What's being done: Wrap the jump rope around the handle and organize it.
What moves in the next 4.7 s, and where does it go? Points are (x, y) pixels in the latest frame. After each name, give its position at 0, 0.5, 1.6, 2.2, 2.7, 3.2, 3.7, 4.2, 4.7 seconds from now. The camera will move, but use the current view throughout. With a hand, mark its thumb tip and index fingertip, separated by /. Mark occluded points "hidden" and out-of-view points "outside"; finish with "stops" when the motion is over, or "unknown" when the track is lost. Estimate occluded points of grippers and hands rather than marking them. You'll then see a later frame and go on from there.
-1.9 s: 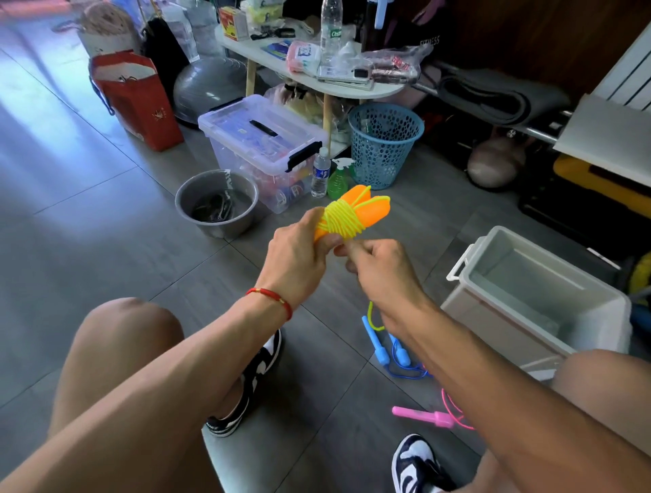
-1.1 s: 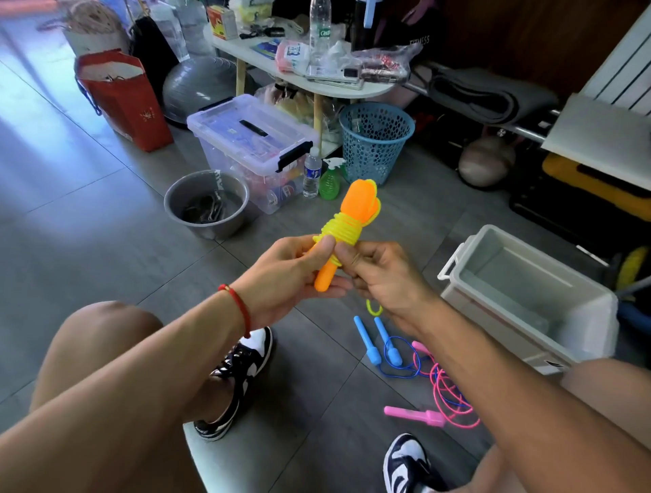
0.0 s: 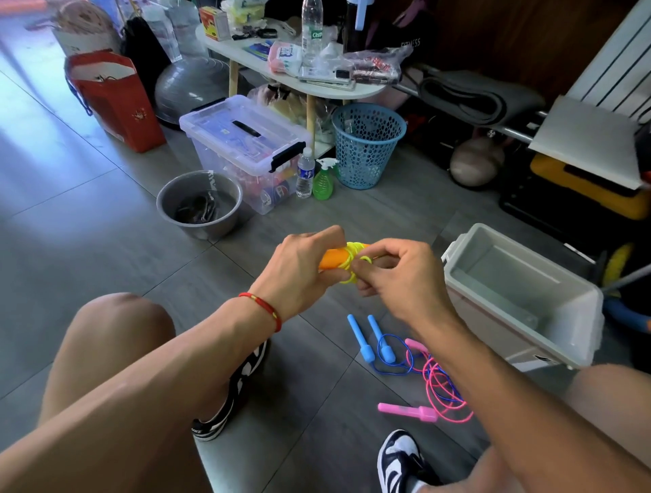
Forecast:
yellow jump rope with orange handles: (344, 258) (347, 249) (334, 257) (329, 250) (330, 251) (331, 256) (333, 249) (332, 261) (328, 269)
left hand: (349, 274)/(337, 251) (354, 269)/(343, 239) (337, 243)/(350, 222) (338, 240)/(335, 212) (337, 249)/(338, 235) (339, 244)/(340, 230) (339, 246)/(346, 239) (337, 241)/(340, 233) (326, 260)/(334, 251)
right hand: (357, 264)/(358, 261) (369, 244)/(370, 243) (357, 250)/(358, 241) (354, 250)/(353, 246) (347, 253)/(356, 250) (353, 246)/(348, 239) (355, 246)/(355, 248) (346, 240)/(347, 241) (336, 273)/(343, 258)

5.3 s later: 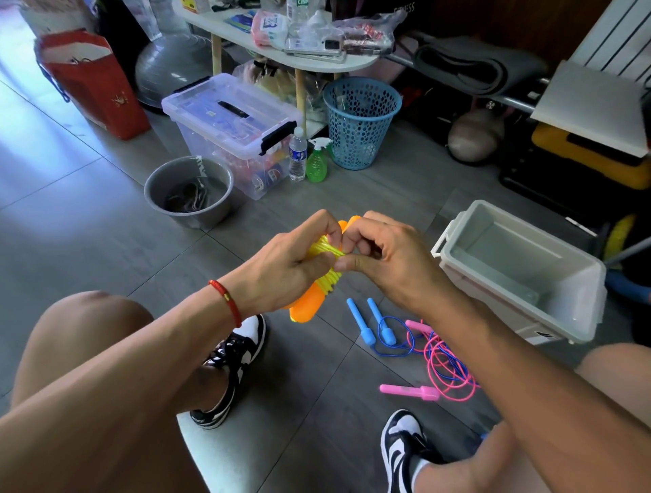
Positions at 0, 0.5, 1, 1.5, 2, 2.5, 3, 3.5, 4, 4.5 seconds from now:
yellow jump rope with orange handles: (325, 266) (324, 270) (331, 278) (334, 282) (346, 285) (356, 272) (364, 265) (367, 248) (369, 234) (354, 234)
left hand: (331, 254)/(335, 242) (333, 254)/(332, 242) (334, 264)/(335, 248) (341, 268)/(338, 247) (347, 279)/(351, 269) (355, 261)/(358, 249) (363, 264)/(367, 250) (368, 258)/(369, 241) (378, 243)/(361, 213) (369, 246)/(352, 216)
right hand: (330, 263)/(347, 255) (341, 267)/(347, 255) (344, 266)/(351, 259) (348, 261)/(357, 256) (372, 275)/(381, 273) (369, 260)/(387, 266) (379, 259)/(376, 249) (377, 254)/(380, 249) (400, 226)/(392, 233) (379, 232)/(379, 240)

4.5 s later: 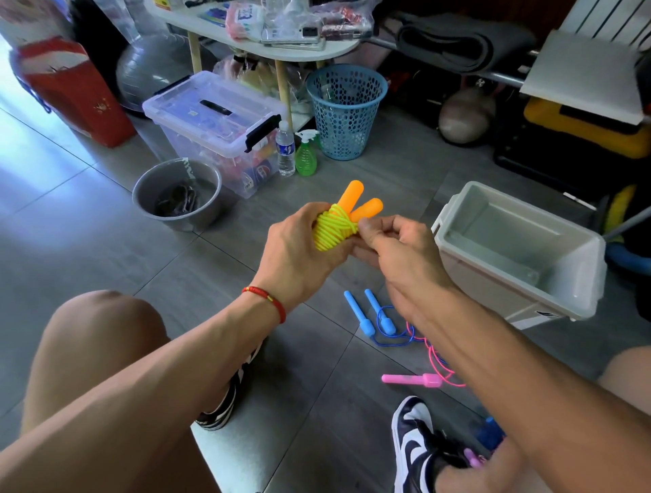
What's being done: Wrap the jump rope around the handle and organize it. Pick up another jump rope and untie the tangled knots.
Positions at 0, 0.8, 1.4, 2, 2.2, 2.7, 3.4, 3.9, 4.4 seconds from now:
yellow jump rope with orange handles: (336, 226) (344, 229) (526, 167) (581, 479) (556, 452) (525, 435) stops
pink jump rope: (432, 366) (432, 366) (432, 366) (432, 366) (432, 366) (432, 366) (452, 329) (498, 281) (475, 252)
left hand: (352, 237)/(333, 207) (355, 243)/(341, 191) (521, 174)/(507, 159) (613, 372)/(588, 343) (609, 355)/(597, 340) (505, 275)/(505, 265) (395, 272)/(412, 258) (419, 278)/(415, 273) (278, 192)/(278, 182)
right hand: (361, 222)/(362, 230) (355, 208)/(356, 204) (498, 200)/(515, 157) (584, 470)/(582, 485) (554, 453)/(547, 467) (530, 326)/(530, 332) (419, 383)/(417, 377) (422, 261)/(434, 275) (541, 268)/(546, 287)

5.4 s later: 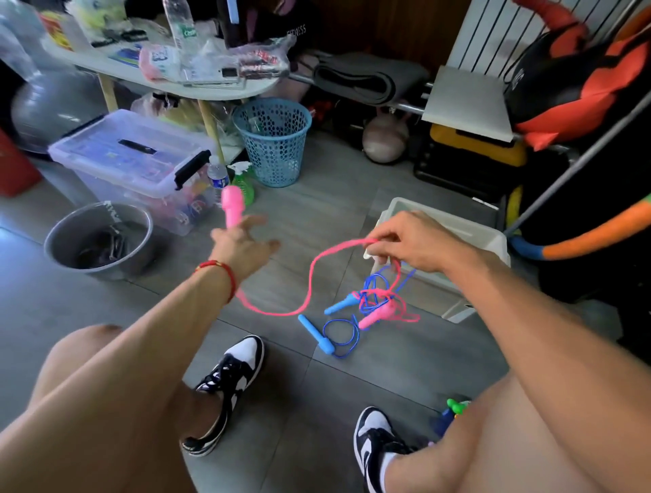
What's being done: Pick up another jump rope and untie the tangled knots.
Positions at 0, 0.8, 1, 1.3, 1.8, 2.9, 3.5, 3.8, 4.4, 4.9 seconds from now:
pink jump rope: (325, 254) (322, 194) (323, 254) (324, 228) (329, 250) (334, 282) (319, 277) (326, 308) (305, 259) (333, 290)
blue jump rope: (348, 317) (348, 317) (348, 317) (348, 317) (348, 317) (348, 317) (378, 322) (362, 328) (403, 307) (365, 305)
left hand: (281, 241)/(268, 221) (247, 234)/(247, 244) (318, 244)/(304, 206) (282, 209)/(282, 230) (308, 226)/(298, 212) (349, 254)/(347, 271) (293, 249)/(281, 233) (360, 282)/(355, 293) (291, 238)/(283, 250) (351, 266)/(340, 280)
right hand: (370, 247)/(368, 253) (374, 228)/(370, 245) (337, 223)/(341, 230) (348, 253)/(370, 258) (373, 207)/(372, 209) (355, 238)/(365, 252) (387, 265)/(380, 263) (359, 263)/(358, 265) (398, 262)/(384, 263) (354, 265)/(356, 262)

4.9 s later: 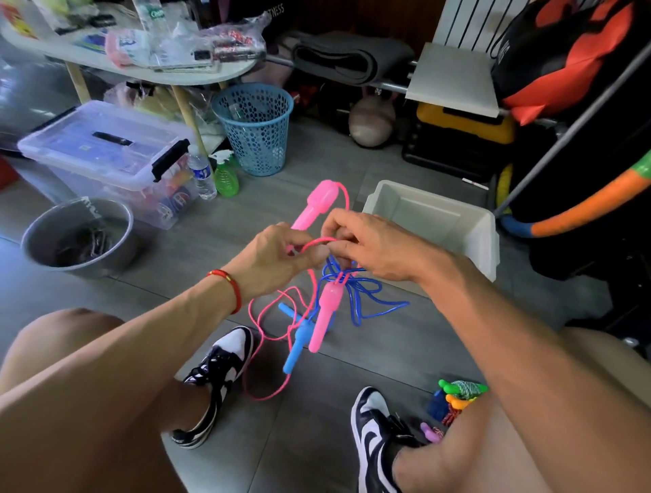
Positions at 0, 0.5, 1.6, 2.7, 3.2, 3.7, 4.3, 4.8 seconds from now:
pink jump rope: (310, 274) (287, 266) (278, 270) (238, 264) (268, 260) (256, 257) (263, 248) (283, 246)
blue jump rope: (351, 290) (333, 254) (294, 305) (322, 279) (334, 278) (314, 286) (300, 306) (296, 323)
left hand: (326, 248)/(315, 263) (299, 213)/(305, 239) (292, 234)/(303, 246) (212, 191)/(224, 201) (263, 203)/(275, 212) (232, 185)/(242, 191) (234, 183)/(238, 187) (273, 186)/(286, 197)
right hand: (328, 246)/(330, 243) (356, 260)/(356, 249) (309, 297)/(307, 259) (361, 272)/(352, 275) (352, 248)/(344, 250) (323, 269)/(340, 272) (314, 289)/(333, 298) (307, 310)/(301, 303)

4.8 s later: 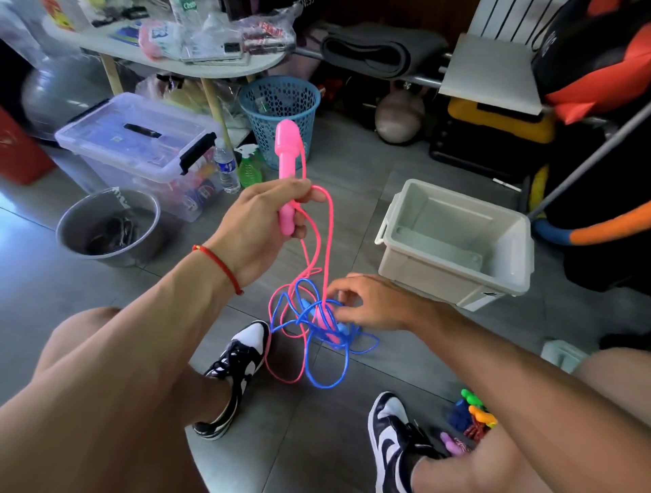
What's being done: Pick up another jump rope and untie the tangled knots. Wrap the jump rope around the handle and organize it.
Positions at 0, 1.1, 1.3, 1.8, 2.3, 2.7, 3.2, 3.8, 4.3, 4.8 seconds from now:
pink jump rope: (315, 249) (295, 278) (295, 273) (299, 272) (297, 275) (300, 308) (299, 272) (243, 273) (248, 262) (226, 235)
blue jump rope: (320, 325) (329, 281) (325, 279) (337, 273) (382, 266) (340, 339) stops
left hand: (308, 186)/(322, 198) (317, 250)/(314, 253) (310, 243)/(310, 245) (313, 237)/(313, 242) (292, 198)/(292, 206) (245, 211)/(245, 218) (295, 277)/(296, 287) (230, 286)/(242, 280) (238, 277)/(242, 291) (215, 239)/(231, 249)
right hand: (333, 314)/(327, 306) (320, 259)/(325, 245) (335, 258)/(345, 255) (336, 248)/(348, 216) (395, 232)/(405, 225) (405, 215)/(421, 215) (309, 226)/(305, 244) (239, 226)/(234, 222) (242, 202)/(253, 212) (241, 245)/(252, 266)

